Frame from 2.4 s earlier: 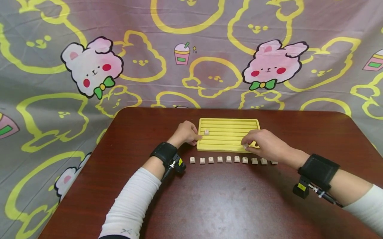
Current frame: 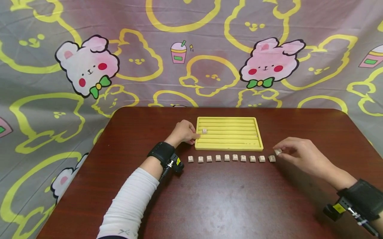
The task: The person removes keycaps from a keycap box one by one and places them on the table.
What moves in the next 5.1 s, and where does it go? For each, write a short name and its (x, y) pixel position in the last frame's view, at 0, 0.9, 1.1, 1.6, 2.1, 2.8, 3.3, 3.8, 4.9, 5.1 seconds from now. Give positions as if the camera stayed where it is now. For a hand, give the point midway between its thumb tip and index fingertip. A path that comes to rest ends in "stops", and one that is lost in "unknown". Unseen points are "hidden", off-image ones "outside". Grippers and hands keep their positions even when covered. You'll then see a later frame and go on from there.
small white keycap: (278, 152) (284, 155) (283, 156) (283, 157) (282, 158) (283, 159) (283, 159) (283, 158) hidden hidden
right hand: (265, 151) (269, 154) (269, 154) (268, 155) (268, 157) (269, 157) (269, 157) (270, 157) (248, 147) (239, 146)

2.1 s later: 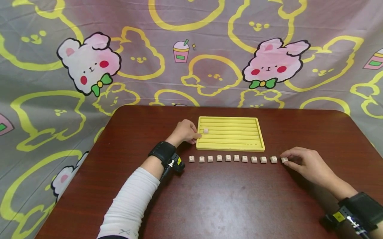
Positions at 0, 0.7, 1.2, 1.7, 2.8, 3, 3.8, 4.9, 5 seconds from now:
right hand: (270, 158) (270, 159) (271, 158) (272, 158) (250, 148) (241, 146) (212, 137) (198, 130) (197, 130)

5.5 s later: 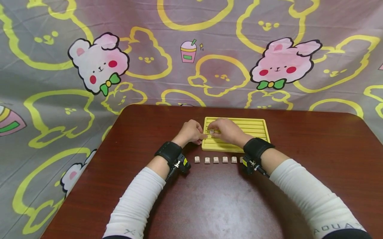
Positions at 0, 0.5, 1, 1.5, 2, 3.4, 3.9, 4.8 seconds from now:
small white keycap: (212, 132) (212, 132) (212, 131) (215, 131) (220, 132) (237, 137) (245, 138) (258, 141)
right hand: (200, 132) (201, 132) (202, 132) (204, 132) (208, 133) (225, 138) (232, 140) (246, 141)

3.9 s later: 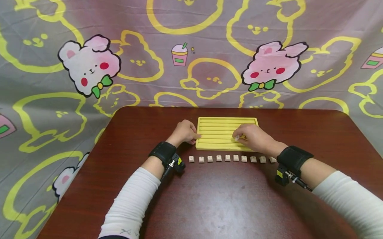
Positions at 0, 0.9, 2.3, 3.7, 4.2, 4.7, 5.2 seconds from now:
small white keycap: (237, 137) (249, 140) (277, 145) (296, 155) (296, 157) stops
right hand: (224, 140) (238, 141) (264, 146) (281, 154) (282, 156) (281, 158) (281, 160)

